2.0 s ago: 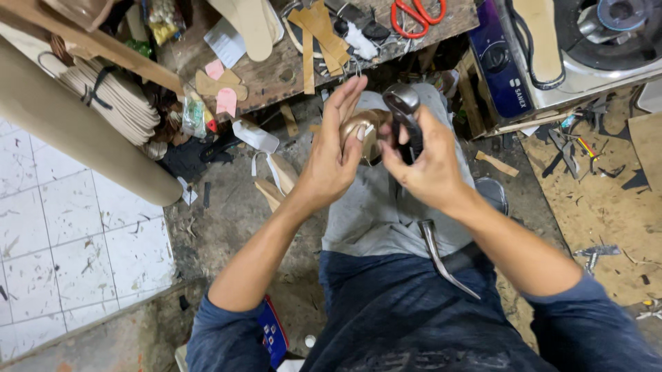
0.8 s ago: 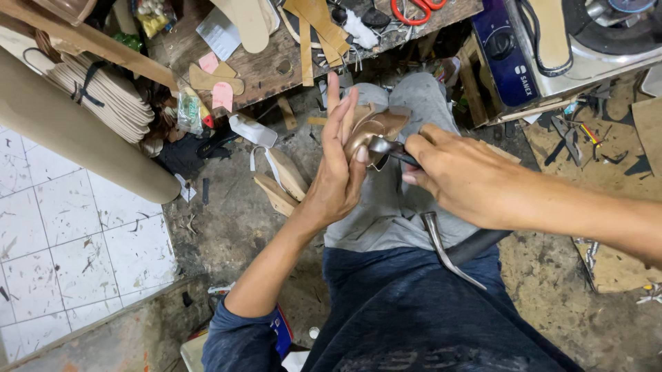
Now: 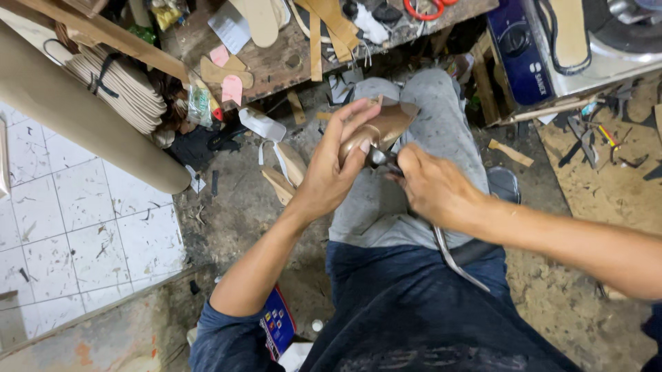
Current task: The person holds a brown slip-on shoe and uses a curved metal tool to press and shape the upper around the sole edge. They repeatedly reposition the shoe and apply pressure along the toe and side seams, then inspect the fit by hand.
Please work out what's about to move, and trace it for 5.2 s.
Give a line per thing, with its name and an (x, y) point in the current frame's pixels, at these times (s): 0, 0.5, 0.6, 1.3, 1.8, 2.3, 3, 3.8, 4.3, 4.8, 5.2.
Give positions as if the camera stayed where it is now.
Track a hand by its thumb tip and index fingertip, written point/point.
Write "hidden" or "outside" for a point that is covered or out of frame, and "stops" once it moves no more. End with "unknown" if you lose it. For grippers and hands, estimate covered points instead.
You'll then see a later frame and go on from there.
bronze-brown slip-on shoe on a last: (379, 128) (377, 126) (378, 127) (373, 119) (403, 157) (414, 144) stops
black metal lasting pliers: (393, 163) (391, 162) (398, 160) (379, 245) (400, 219) stops
cobbler's hammer with curved head and black handle: (463, 254) (463, 254) (463, 254) (463, 254) (472, 252) (653, 234) (504, 156) (495, 134) (654, 139) (494, 137) (502, 122)
left hand: (366, 142)/(363, 98) (366, 139)/(364, 102) (363, 144)/(362, 105) (357, 141)/(356, 93) (425, 102)/(418, 101) (407, 56)/(438, 92) (402, 59)/(433, 87) (400, 57)/(435, 92) (389, 73)/(426, 97) (397, 72)/(426, 95) (394, 71)/(428, 83)
right hand: (397, 177)/(404, 164) (387, 178)/(397, 166) (394, 176)/(401, 170) (389, 255)/(386, 233) (496, 234)/(478, 215) (535, 199)/(543, 173) (462, 155)/(459, 144) (469, 148)/(478, 135) (626, 150)/(584, 146) (476, 152)/(465, 165) (481, 138)/(473, 154)

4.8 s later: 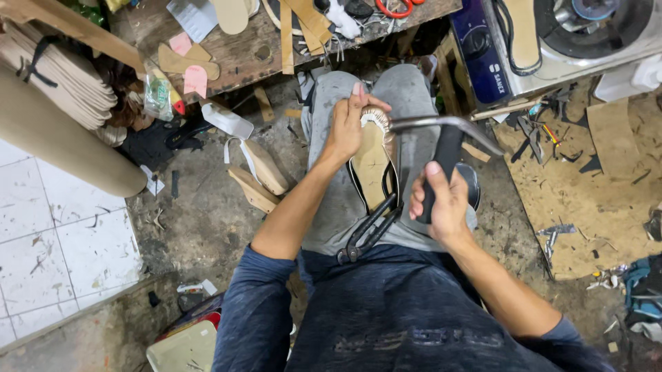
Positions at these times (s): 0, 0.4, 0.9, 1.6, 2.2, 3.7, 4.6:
bronze-brown slip-on shoe on a last: (373, 160) (375, 160) (376, 159) (375, 158) (376, 157) (401, 155) (380, 94)
cobbler's hammer with curved head and black handle: (447, 153) (453, 139) (442, 102) (444, 164) (434, 156) (453, 228) (453, 228)
left hand: (359, 87)/(387, 109) (356, 87)/(388, 99) (354, 86)/(387, 87) (356, 85)/(387, 88) (358, 86)/(385, 85) (360, 99)/(366, 42) (358, 119)/(354, 91)
right hand: (431, 165)/(423, 177) (436, 153)/(429, 166) (439, 117)/(442, 132) (426, 178)/(419, 187) (410, 163)/(420, 165) (454, 193)/(400, 159) (373, 205)/(403, 175)

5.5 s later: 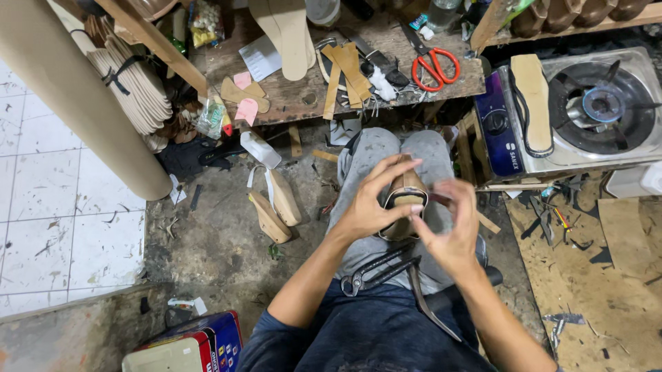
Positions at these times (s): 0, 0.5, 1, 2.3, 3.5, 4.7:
bronze-brown slip-on shoe on a last: (404, 198) (408, 130) (403, 129) (419, 131) (414, 131) (428, 142)
black metal lasting pliers: (374, 272) (371, 276) (423, 212) (468, 144) (475, 147) (501, 205)
left hand: (417, 212)/(417, 162) (426, 163)/(421, 107) (421, 157)/(413, 105) (421, 149)/(428, 99) (424, 165)/(426, 103) (431, 176)/(446, 129)
right hand: (409, 220)/(433, 187) (368, 296)/(362, 264) (423, 211)/(416, 209) (428, 161)/(457, 149) (443, 142)/(452, 133) (466, 206)/(445, 202)

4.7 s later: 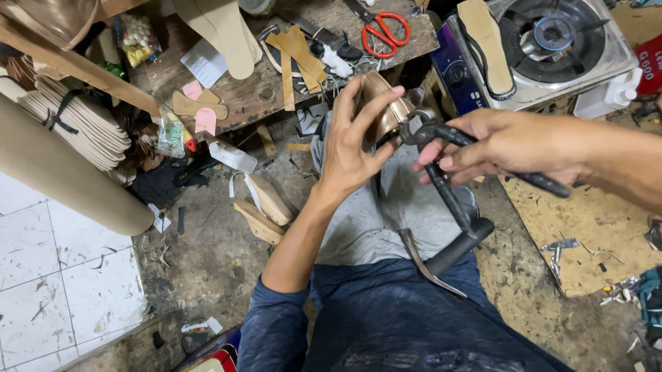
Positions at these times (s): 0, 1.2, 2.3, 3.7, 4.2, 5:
bronze-brown slip-on shoe on a last: (382, 110) (355, 93) (344, 93) (345, 102) (353, 102) (347, 102)
black metal lasting pliers: (460, 157) (398, 113) (373, 102) (396, 264) stops
left hand: (394, 143)/(394, 91) (369, 116)/(355, 65) (352, 107)/(335, 49) (331, 95)/(329, 60) (351, 104)/(348, 67) (355, 98)/(332, 53)
right hand: (432, 165)/(413, 166) (386, 134)/(394, 124) (369, 130)/(380, 120) (372, 110)/(362, 105) (372, 100)/(375, 111) (368, 98)/(359, 84)

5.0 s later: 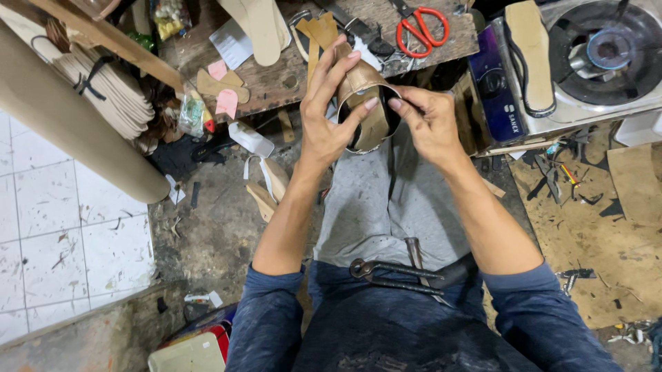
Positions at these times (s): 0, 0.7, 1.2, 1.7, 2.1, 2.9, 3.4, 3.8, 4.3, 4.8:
bronze-brown slip-on shoe on a last: (366, 103) (378, 105) (394, 114) (393, 111) (397, 164) (418, 108) (418, 114) (396, 135) (417, 159) (398, 128)
black metal lasting pliers: (393, 276) (378, 271) (422, 175) (414, 159) (417, 217) (456, 136) (440, 139) (458, 122) (448, 85) (477, 133)
left hand: (374, 101)/(355, 51) (390, 114)/(377, 66) (393, 135)/(399, 90) (388, 131)/(402, 86) (405, 171)/(346, 127) (422, 124)/(433, 71) (412, 129)/(424, 80) (397, 112)/(377, 64) (408, 145)/(413, 91) (376, 137)/(351, 118)
right hand: (389, 101)/(382, 85) (373, 287)/(382, 274) (411, 194)/(403, 177) (394, 162)/(406, 156) (399, 212)/(411, 190) (436, 156)/(447, 156) (432, 152)/(447, 136) (425, 142)/(447, 123) (406, 127)/(440, 99) (454, 131)/(468, 131)

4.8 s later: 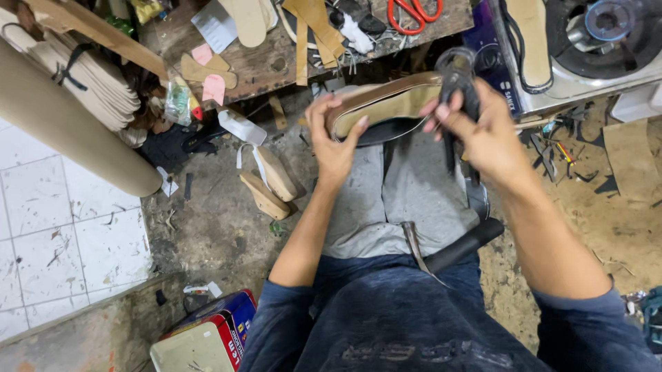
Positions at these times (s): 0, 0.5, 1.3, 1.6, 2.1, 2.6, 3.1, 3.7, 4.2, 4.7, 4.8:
bronze-brown slip-on shoe on a last: (385, 109) (395, 113) (399, 113) (398, 114) (398, 111) (406, 104) (402, 99) (397, 101) (393, 106) stops
black metal lasting pliers: (460, 109) (429, 155) (435, 153) (401, 159) (395, 149) (415, 129) (417, 124) (426, 118) (441, 122) stops
left hand: (363, 119)/(337, 99) (384, 128)/(383, 96) (368, 135)/(377, 108) (372, 138)/(381, 113) (381, 137)/(383, 104) (388, 125)/(388, 93) (395, 113)/(404, 76) (404, 111)/(413, 74) (413, 110)/(419, 77) (416, 107)/(421, 79) (415, 106)/(416, 85)
right hand: (440, 109)/(454, 109) (422, 158)/(412, 149) (420, 147)/(419, 147) (396, 171)/(405, 162) (391, 159)/(404, 154) (434, 164)/(436, 142) (433, 148)/(433, 133) (451, 145)/(449, 127) (441, 140)/(449, 133) (441, 143)/(445, 135) (439, 144)/(442, 133)

